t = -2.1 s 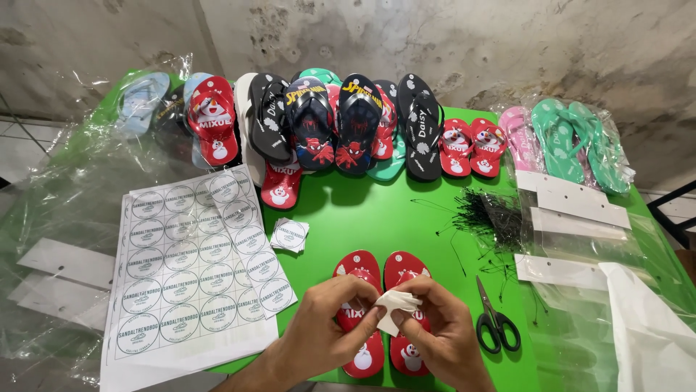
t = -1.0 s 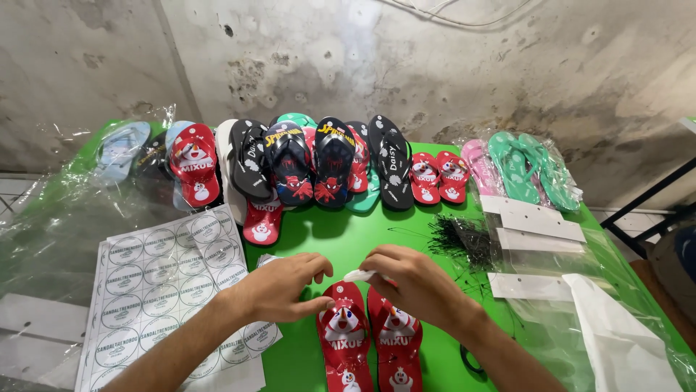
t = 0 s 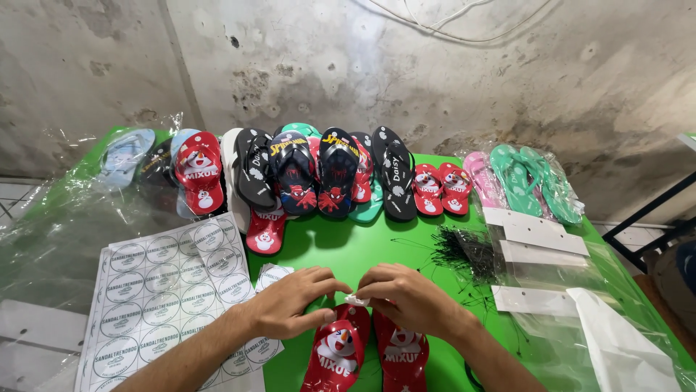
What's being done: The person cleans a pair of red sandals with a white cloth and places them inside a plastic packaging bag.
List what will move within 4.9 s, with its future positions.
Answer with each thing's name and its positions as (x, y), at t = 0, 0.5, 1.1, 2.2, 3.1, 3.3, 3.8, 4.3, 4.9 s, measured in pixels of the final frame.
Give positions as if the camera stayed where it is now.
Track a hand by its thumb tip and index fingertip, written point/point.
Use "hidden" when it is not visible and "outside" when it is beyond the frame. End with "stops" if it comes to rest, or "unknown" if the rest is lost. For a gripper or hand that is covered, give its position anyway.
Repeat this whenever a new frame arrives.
small white cloth: (355, 299) (357, 314) (355, 297) (360, 308) (350, 295) (348, 310) (364, 337) (348, 313) (355, 319)
red Mixue sandal: (338, 354) (336, 354) (339, 345) (347, 342) (340, 342) stops
left hand: (335, 315)/(349, 295) (328, 333)/(354, 300) (327, 324)/(352, 284) (332, 314)/(344, 284) (321, 323)/(345, 284) stops
right hand: (364, 298)/(354, 298) (362, 316)/(353, 321) (363, 300)/(355, 299) (373, 312)/(362, 316) (364, 299)/(351, 300) (359, 308)/(346, 315) (377, 331)/(364, 347) (364, 314)/(353, 321) (368, 317)/(362, 324)

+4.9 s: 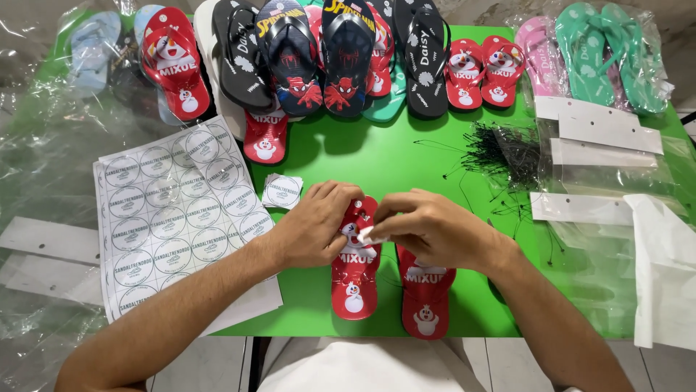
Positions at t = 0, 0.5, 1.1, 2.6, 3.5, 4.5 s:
small white cloth: (369, 235) (369, 239) (360, 244) (362, 257) (338, 241) (349, 308)
red Mixue sandal: (355, 257) (354, 258) (352, 275) (352, 261) (358, 267) (369, 268)
left hand: (334, 233)/(361, 196) (334, 234)/(361, 197) (332, 254)/(360, 212) (355, 269)/(371, 209) (337, 302)/(371, 216) (340, 288)/(373, 218)
right hand: (384, 233)/(376, 241) (385, 240)/(374, 247) (376, 248)/(363, 254) (374, 249)/(372, 263) (344, 257)/(333, 248) (352, 306)/(348, 313)

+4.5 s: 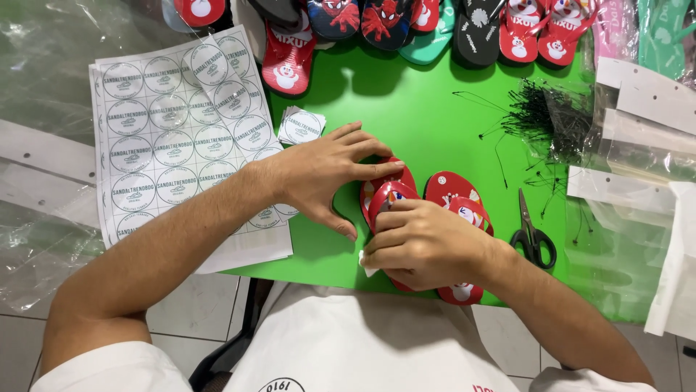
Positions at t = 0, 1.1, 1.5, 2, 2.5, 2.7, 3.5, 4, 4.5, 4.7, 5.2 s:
small white cloth: (369, 262) (372, 229) (371, 262) (376, 217) (382, 232) (379, 217) (396, 259) (390, 245) (419, 294) (394, 238) (388, 180)
red Mixue sandal: (393, 223) (404, 227) (397, 228) (397, 232) (396, 230) (395, 231) (398, 233) (398, 234) (394, 235) (402, 236) (406, 236)
left hand: (357, 240)/(404, 169) (381, 184)/(402, 167) (378, 182)/(404, 167) (373, 180)/(401, 169) (372, 179)/(403, 169) (373, 178)/(403, 169) (372, 182)/(405, 175) (372, 181)/(406, 175) (372, 183)/(406, 175) (377, 185)/(408, 176) (369, 227)/(398, 170)
right hand: (373, 262)/(367, 268) (379, 228)/(375, 240) (382, 254)/(374, 269) (382, 214)/(376, 226) (392, 228)/(383, 241) (391, 215)/(378, 227) (411, 260)/(404, 275) (399, 248)/(391, 262) (417, 292)/(412, 308) (404, 238)/(394, 253) (404, 185)/(387, 188)

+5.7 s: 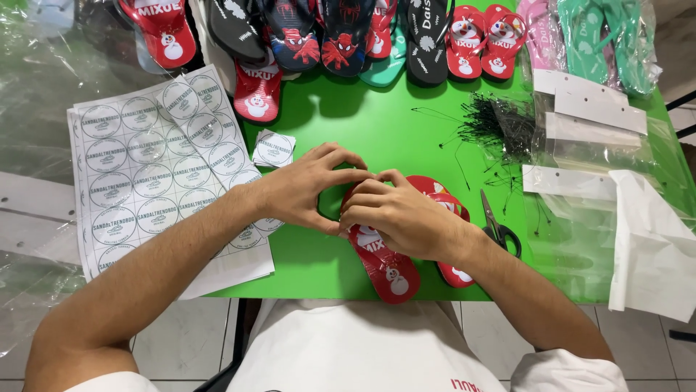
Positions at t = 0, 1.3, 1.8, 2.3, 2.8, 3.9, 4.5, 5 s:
small white cloth: (350, 226) (368, 245) (372, 256) (377, 260) (361, 215) (369, 231) (386, 268) (369, 254)
red Mixue sandal: (381, 243) (382, 243) (383, 243) (382, 244) (382, 243) (383, 246) (392, 252) (377, 247)
right hand: (361, 215)/(350, 227) (382, 238)/(383, 248) (385, 251)/(384, 259) (389, 268)/(392, 273) (377, 219)/(374, 227) (383, 225)/(390, 237) (403, 264)/(400, 269) (380, 254)/(381, 262)

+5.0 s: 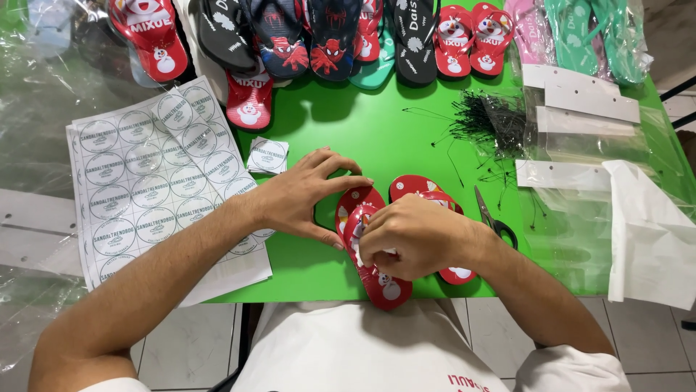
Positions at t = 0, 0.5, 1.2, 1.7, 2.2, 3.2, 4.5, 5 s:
small white cloth: (363, 255) (370, 262) (366, 248) (386, 266) (381, 267) (387, 284) (341, 226) (334, 237)
red Mixue sandal: (372, 247) (379, 252) (380, 252) (381, 252) (381, 253) (380, 252) (395, 254) (395, 255)
left hand: (346, 251)/(370, 183) (346, 250)/(372, 188) (347, 250)/(372, 188) (347, 251)/(372, 188) (347, 251)/(372, 187) (347, 251)/(372, 186) (348, 242)/(369, 190) (347, 235)/(371, 192)
right hand: (374, 254)/(375, 262) (388, 262)/(386, 271) (382, 246)/(384, 254) (396, 267)/(385, 274) (392, 268)/(383, 274) (388, 286)/(379, 295) (356, 229)/(356, 240) (354, 249)/(337, 250)

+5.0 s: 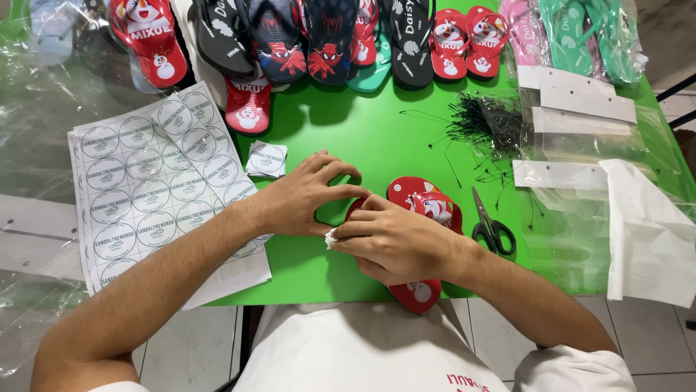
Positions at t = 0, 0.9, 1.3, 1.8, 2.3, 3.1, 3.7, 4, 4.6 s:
small white cloth: (332, 238) (392, 249) (386, 260) (394, 246) (392, 244) (388, 250) (371, 254) (386, 249) (372, 245)
red Mixue sandal: (394, 256) (394, 253) (391, 254) (398, 251) (398, 250) (394, 251) (394, 254) (396, 251) (376, 249)
left hand: (345, 237)/(368, 194) (350, 243)/(369, 193) (350, 245)/(368, 194) (349, 242)/(365, 195) (351, 240)/(364, 196) (350, 241)/(364, 197) (349, 239)/(364, 197) (349, 240)/(363, 197) (350, 256)/(370, 187)
right hand: (351, 250)/(335, 251) (392, 252)/(391, 254) (380, 252)/(388, 245) (392, 236)/(404, 229) (389, 238)/(394, 231) (387, 251)/(385, 249) (380, 254)/(383, 257) (379, 244)/(384, 244) (376, 238)/(380, 238)

